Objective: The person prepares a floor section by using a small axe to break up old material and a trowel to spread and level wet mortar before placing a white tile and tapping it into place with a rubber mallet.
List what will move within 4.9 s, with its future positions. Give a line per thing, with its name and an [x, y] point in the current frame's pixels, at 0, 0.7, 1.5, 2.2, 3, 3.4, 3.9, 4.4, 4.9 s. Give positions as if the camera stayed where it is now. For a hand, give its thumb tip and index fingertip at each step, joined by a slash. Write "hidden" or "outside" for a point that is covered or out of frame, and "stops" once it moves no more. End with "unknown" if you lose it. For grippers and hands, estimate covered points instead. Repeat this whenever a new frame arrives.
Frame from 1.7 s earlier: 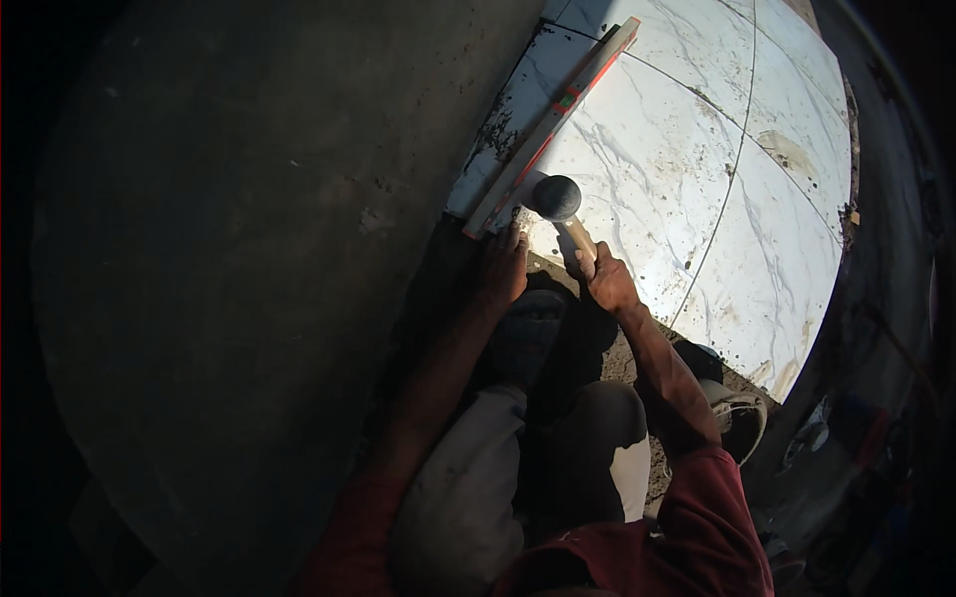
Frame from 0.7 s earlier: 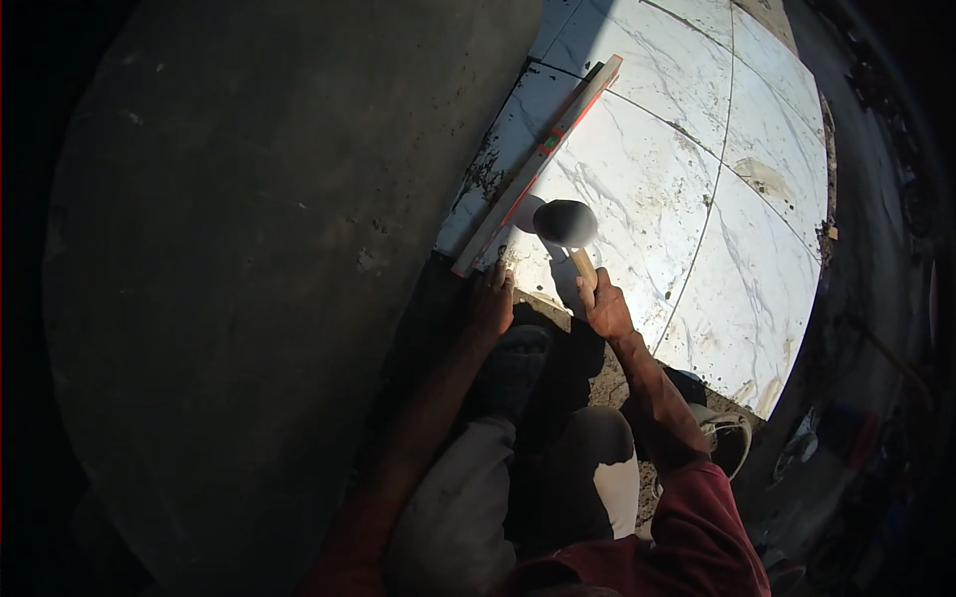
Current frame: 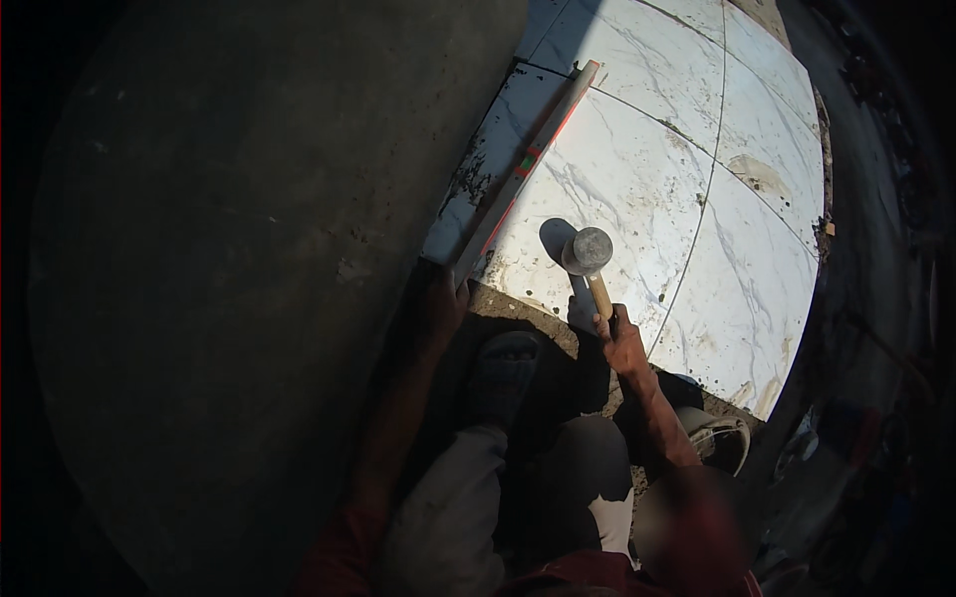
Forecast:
rubber mallet with wooden handle: [592, 263] [639, 245] [684, 341] [640, 305] [606, 284] [579, 273] [566, 278] [564, 277] [569, 321]
red and silver spirit level: [524, 167] [505, 199] stops
left hand: [467, 280]/[453, 265] [460, 261]/[460, 248] [538, 327]/[544, 303] [542, 332]/[550, 304] [546, 330]/[543, 310] [542, 333]/[539, 310] [540, 334]/[538, 313] [543, 335]/[540, 312] [548, 341]/[547, 321]
right hand: [598, 318]/[607, 317] [614, 279]/[618, 268] [641, 321]/[647, 308] [622, 322]/[626, 304] [574, 299]/[588, 268] [549, 294]/[563, 269] [549, 292]/[561, 270] [545, 297]/[556, 276] [553, 322]/[565, 301]

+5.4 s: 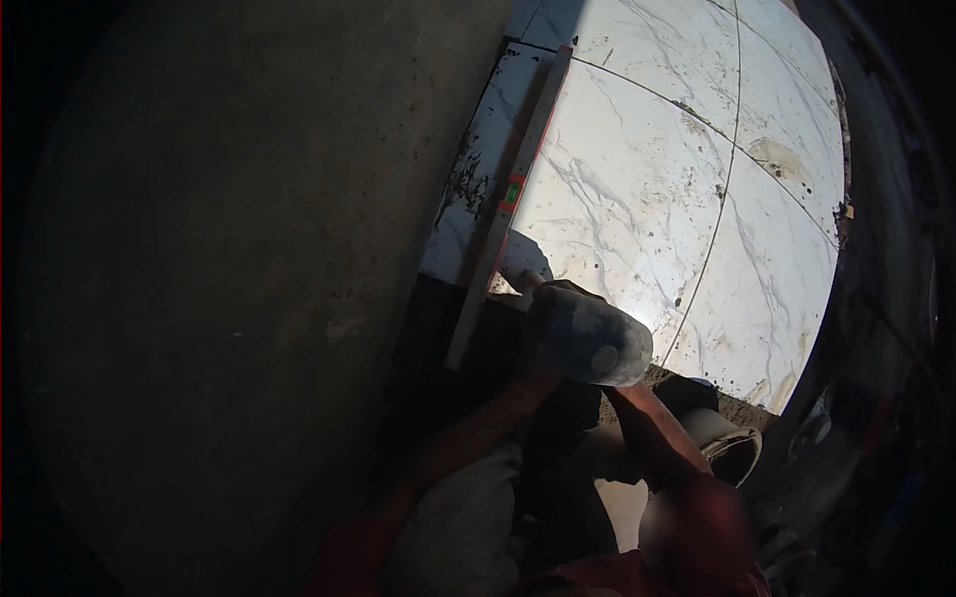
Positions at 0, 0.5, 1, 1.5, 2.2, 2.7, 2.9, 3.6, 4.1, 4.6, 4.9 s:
rubber mallet with wooden handle: [581, 330] [578, 333] [610, 252] [683, 213] [678, 215] [738, 259] [737, 256] [735, 304] [759, 206] [755, 233] [729, 298]
left hand: [565, 350]/[562, 330] [563, 350]/[560, 331] [557, 342]/[553, 319] [565, 345]/[558, 316] [565, 350]/[551, 315] [561, 347]/[548, 312] [563, 347]/[549, 312] stops
right hand: [569, 341]/[581, 319] [559, 337]/[571, 314] [584, 278]/[592, 265] [672, 226]/[673, 244] [660, 250]/[676, 244] [690, 261]/[702, 234] [689, 251]/[704, 226] [684, 287]/[695, 277] [730, 190]/[728, 186] [729, 223]/[728, 223] [677, 282]/[686, 281]

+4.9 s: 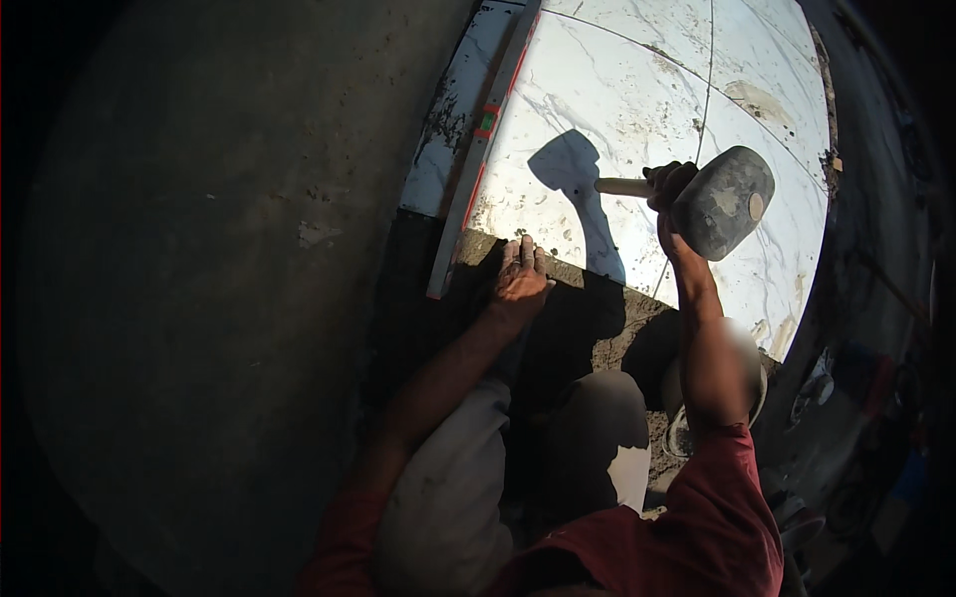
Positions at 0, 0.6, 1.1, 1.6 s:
rubber mallet with wooden handle: [708, 200] [706, 158] [727, 190] [712, 190]
left hand: [553, 284]/[537, 248] [547, 280]/[535, 246] [551, 281]/[540, 244] [507, 294]/[502, 279]
right hand: [652, 187]/[661, 186] [683, 181]/[689, 175] [714, 206]/[721, 205] [689, 233]/[710, 218]

